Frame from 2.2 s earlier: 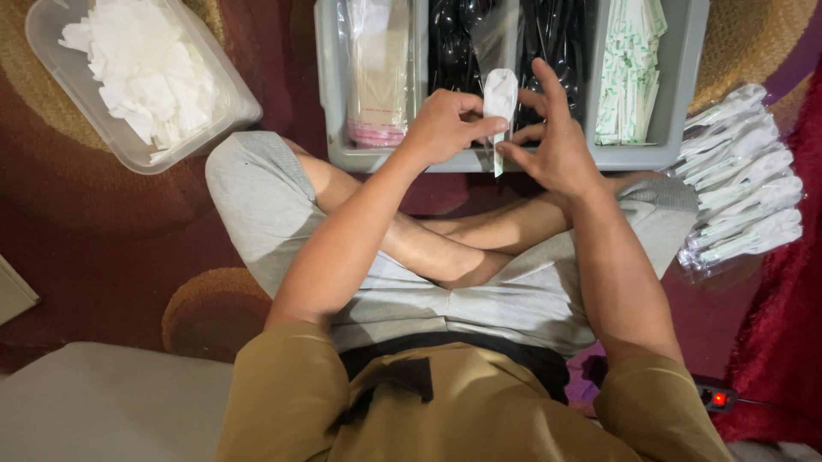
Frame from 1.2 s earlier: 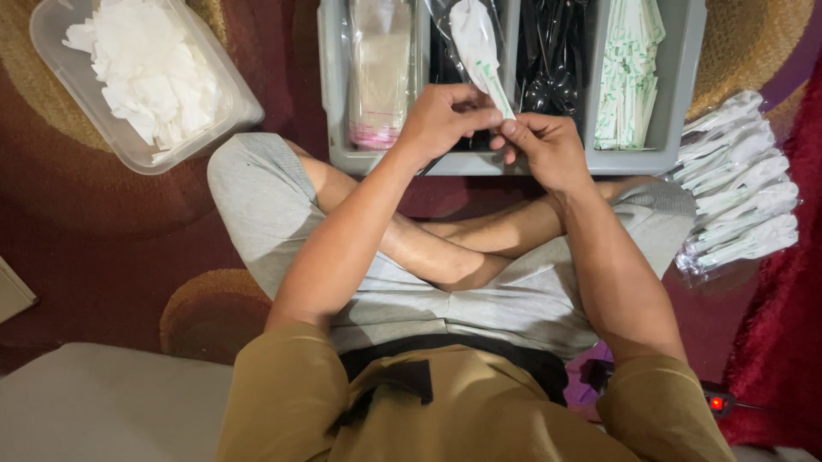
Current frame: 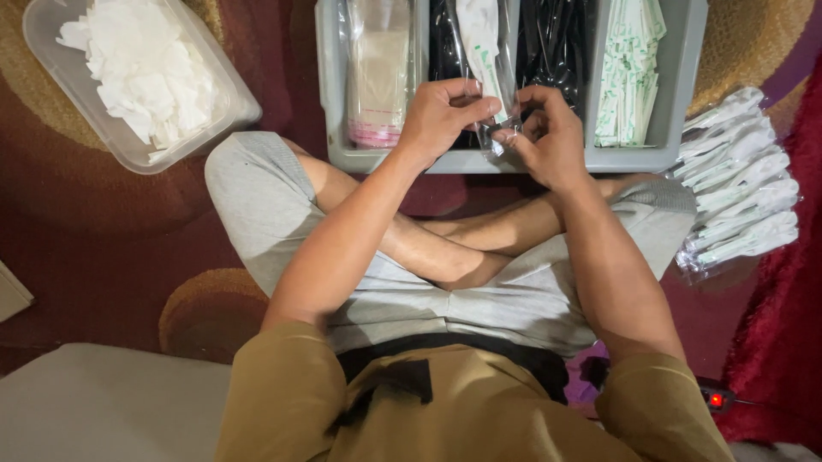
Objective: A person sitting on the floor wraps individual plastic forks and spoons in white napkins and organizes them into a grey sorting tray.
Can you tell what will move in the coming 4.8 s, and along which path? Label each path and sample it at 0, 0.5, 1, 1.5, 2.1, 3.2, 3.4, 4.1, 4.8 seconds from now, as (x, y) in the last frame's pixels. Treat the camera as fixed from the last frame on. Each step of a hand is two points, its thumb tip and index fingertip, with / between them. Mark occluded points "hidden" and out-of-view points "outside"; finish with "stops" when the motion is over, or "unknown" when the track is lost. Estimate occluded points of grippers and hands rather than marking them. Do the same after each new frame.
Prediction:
napkin-wrapped cutlery set in clear sleeve: (483, 62) (521, 100) (699, 77) (762, 193) hidden hidden hidden hidden hidden
left hand: (500, 104)/(492, 111) (510, 149)/(511, 146) (519, 148)/(514, 155) (514, 150)/(511, 153) (437, 77)/(429, 74) (374, 97)/(378, 78) (368, 84)/(379, 79) (384, 73)/(371, 87) (452, 116)/(432, 118)
right hand: (496, 131)/(520, 99) (537, 126)/(521, 89) (719, 73)/(757, 39) (753, 189)/(812, 163) (600, 128)/(614, 89) (507, 135)/(501, 132) (508, 135)/(502, 132) (504, 136)/(499, 130) (499, 139)/(493, 134)

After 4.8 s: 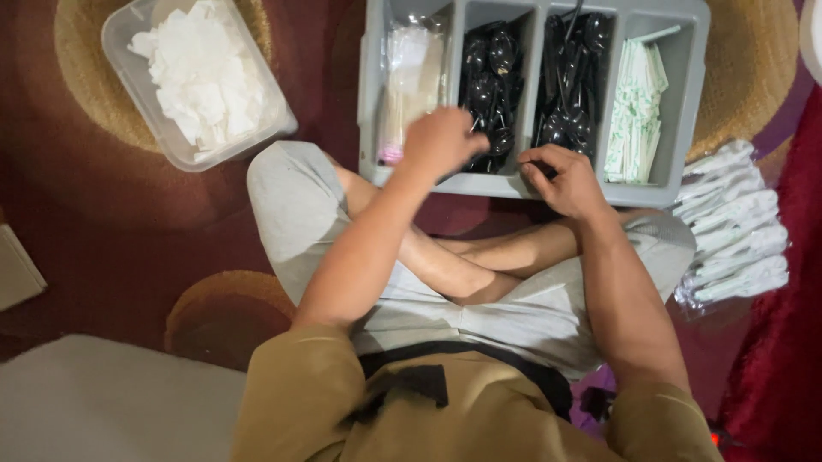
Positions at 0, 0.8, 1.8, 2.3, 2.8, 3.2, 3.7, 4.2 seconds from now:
black plastic fork: hidden (514, 158) (512, 148) (546, 132) (545, 142) (603, 128) (571, 126) (535, 128)
white paper napkin: hidden hidden (120, 104) (404, 127) (479, 151) (508, 130) (505, 144) (478, 130)
left hand: (484, 142)/(464, 142) (411, 129)/(408, 128) (121, 101)/(126, 94) (388, 94)/(391, 92) (480, 149)/(473, 119) (452, 121)/(438, 93) (494, 181)/(491, 118) (450, 111)/(457, 104)
right hand: (525, 165)/(520, 160) (518, 169)/(521, 152) (517, 170)/(524, 160) (509, 171)/(524, 162) (493, 147)/(499, 142) (570, 130)/(565, 129) (536, 130)/(537, 126) (493, 157)/(515, 131)

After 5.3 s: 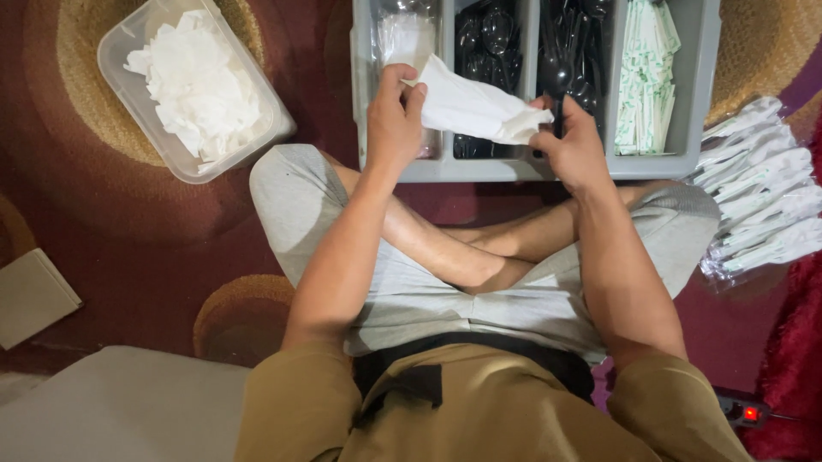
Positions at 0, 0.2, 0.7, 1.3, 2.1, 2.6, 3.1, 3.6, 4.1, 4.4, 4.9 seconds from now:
black plastic fork: (556, 105) (572, 101) (585, 126) (507, 120) (478, 150) (475, 141) (474, 148) (492, 143) (497, 141) (491, 138) (486, 139)
white paper napkin: (479, 108) (480, 97) (520, 177) (469, 119) (469, 103) (472, 123) (474, 134) (491, 135) (499, 128) (490, 131) (488, 134)
left hand: (418, 88)/(416, 79) (410, 82)/(404, 74) (515, 194)/(534, 110) (456, 82)/(462, 99) (474, 107)/(466, 89) (468, 100)/(459, 74) (465, 96)/(467, 75) (474, 111)/(493, 104) (494, 130)/(513, 98) (465, 93)/(467, 80) (469, 110)/(467, 107)
right hand: (532, 141)/(531, 110) (542, 127)/(554, 98) (561, 179)/(555, 137) (515, 146)/(509, 123) (505, 143)/(518, 94) (473, 158)/(472, 141) (473, 162)/(472, 150) (488, 150)/(502, 114) (493, 144)/(510, 91) (487, 148)/(495, 107) (481, 150)/(487, 114)

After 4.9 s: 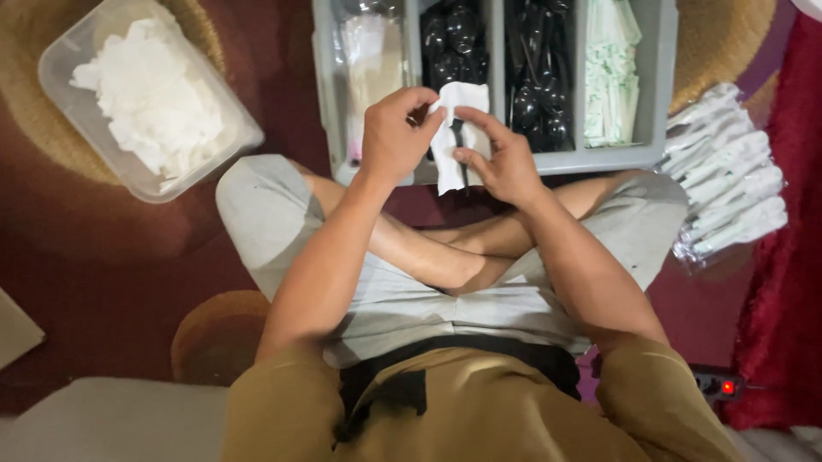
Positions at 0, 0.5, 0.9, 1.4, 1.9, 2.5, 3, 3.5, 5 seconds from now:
black plastic fork: (460, 139) (457, 141) (456, 140) (454, 140) (451, 137) (470, 119) hidden hidden hidden
white paper napkin: (461, 133) (459, 136) (456, 136) (452, 138) (448, 134) (469, 114) (481, 104) (487, 96) (486, 94)
left hand: (441, 110)/(438, 107) (446, 109)/(450, 103) (439, 105)/(431, 69) (444, 100)/(440, 89) (435, 98)/(438, 86) (459, 123)/(452, 104) (473, 132)/(472, 123) (461, 126)/(465, 116) (465, 136)/(454, 131)
right hand: (456, 149)/(459, 113) (453, 154)/(457, 122) (457, 151)/(489, 83) (457, 148)/(496, 84) (455, 145)/(463, 99) (469, 134)/(483, 84) (477, 126)/(491, 78) (475, 123)/(506, 70) (464, 126)/(505, 73)

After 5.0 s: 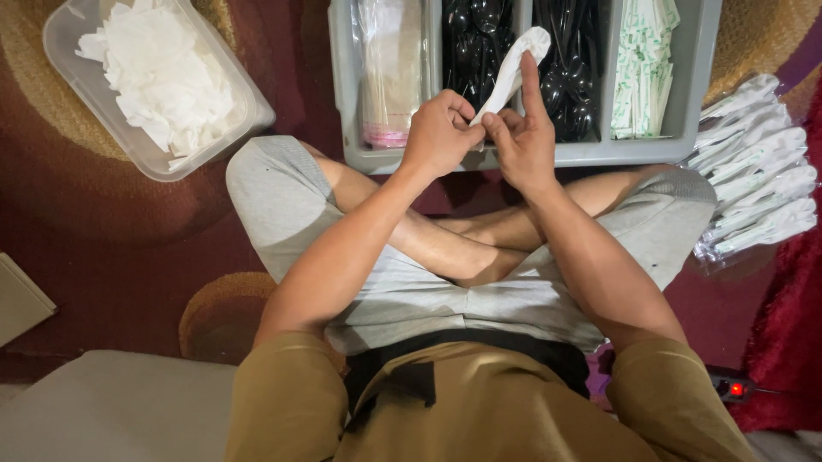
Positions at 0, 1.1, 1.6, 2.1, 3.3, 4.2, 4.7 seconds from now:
white paper napkin: (509, 80) (540, 67) (739, 57) (802, 76) (533, 103) (528, 96) (644, 49)
toothpick in green-printed paper wrapper: hidden hidden hidden hidden (516, 132) (513, 129) (609, 87)
left hand: (484, 124)/(472, 119) (500, 105)/(489, 137) (585, 116)/(587, 92) (606, 42)/(617, 48) (521, 121)/(518, 104) (515, 127)/(507, 110) (444, 74)/(442, 70)
right hand: (484, 113)/(531, 58) (500, 106)/(561, 48) (692, 61)/(782, 30) (763, 80)/outside (513, 159)/(545, 72) (508, 139)/(544, 72) (603, 84)/(675, 25)

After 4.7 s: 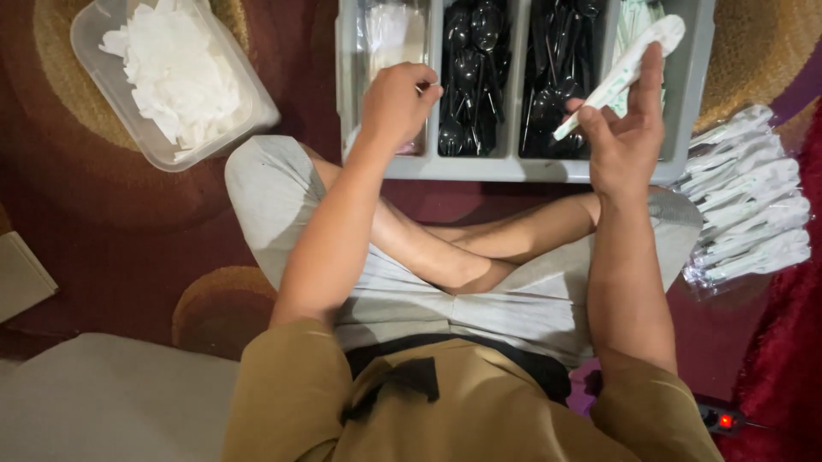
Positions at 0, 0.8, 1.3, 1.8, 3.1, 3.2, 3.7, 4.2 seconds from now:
white paper napkin: (624, 72) (571, 83) (542, 85) (571, 82) (565, 97) (553, 101) (523, 114) (506, 114)
toothpick in green-printed paper wrapper: (591, 105) (549, 116) (525, 116) (548, 115) (547, 126) (536, 135) (513, 146) (496, 143)
clear plastic sleeve: hidden hidden hidden hidden (389, 80) (396, 74) (456, 66) (453, 110)
left hand: (438, 86)/(437, 82) (191, 65)/(195, 66) (180, 59)/(184, 64) (374, 91)/(372, 76) (390, 84)/(383, 108) (388, 82)/(393, 75) (466, 117)/(430, 69) (450, 111)/(421, 65)
right hand: (585, 102)/(653, 50) (547, 118)/(598, 61) (518, 116)/(566, 62) (542, 114)/(598, 59) (538, 134)/(586, 71) (529, 143)/(573, 74) (506, 155)/(538, 86) (488, 149)/(518, 86)

